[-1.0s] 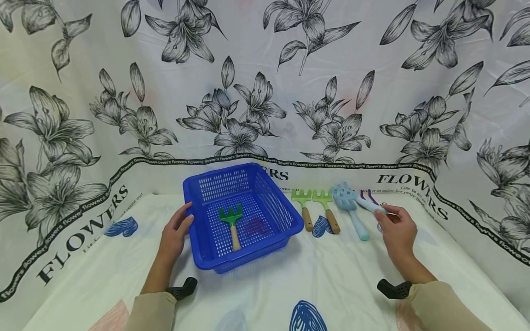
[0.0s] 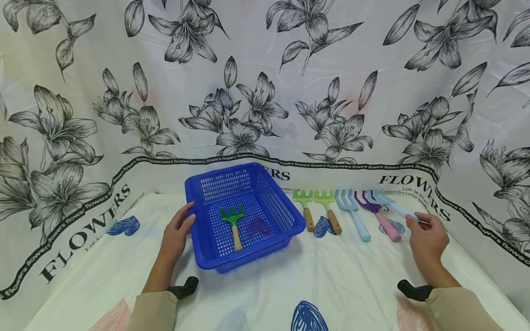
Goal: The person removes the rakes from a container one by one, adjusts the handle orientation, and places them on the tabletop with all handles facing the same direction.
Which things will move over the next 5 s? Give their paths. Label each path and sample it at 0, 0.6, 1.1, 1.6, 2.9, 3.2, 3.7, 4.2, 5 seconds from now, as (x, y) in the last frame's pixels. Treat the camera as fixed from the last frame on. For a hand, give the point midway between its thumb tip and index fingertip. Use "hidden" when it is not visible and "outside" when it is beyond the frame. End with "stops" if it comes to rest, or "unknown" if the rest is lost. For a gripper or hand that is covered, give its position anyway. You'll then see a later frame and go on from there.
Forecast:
right hand: (410, 215) (416, 221) (419, 229) (419, 235) (411, 230) (401, 227) (386, 225) (370, 222) (332, 211)

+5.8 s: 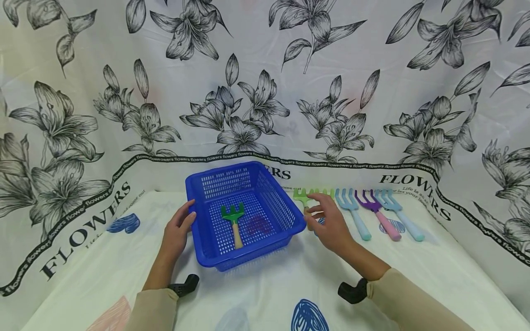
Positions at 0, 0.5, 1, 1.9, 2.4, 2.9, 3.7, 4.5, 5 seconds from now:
right hand: (300, 206) (286, 206) (270, 207) (237, 204) (230, 206) (225, 216) (223, 238) stops

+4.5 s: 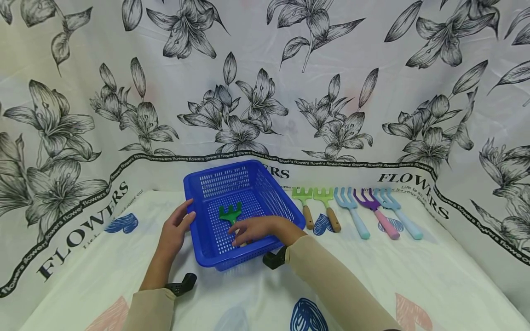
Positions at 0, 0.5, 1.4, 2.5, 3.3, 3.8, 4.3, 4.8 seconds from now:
dark green rake with pale wooden handle: (234, 224) (235, 224) (240, 217) (246, 208) (242, 211) (244, 208) (247, 197) (253, 192)
right hand: (224, 242) (225, 240) (224, 235) (236, 208) (242, 201) (243, 198) (248, 188) (260, 186)

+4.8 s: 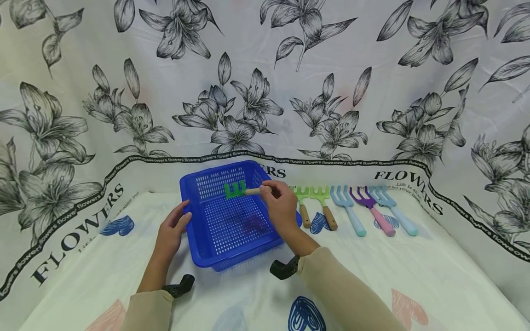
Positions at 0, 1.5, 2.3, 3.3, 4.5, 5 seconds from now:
dark green rake with pale wooden handle: (249, 191) (295, 213) (338, 204) (410, 208) (419, 216) (417, 218)
right hand: (256, 186) (316, 208) (356, 204) (415, 205) (441, 231) (436, 235)

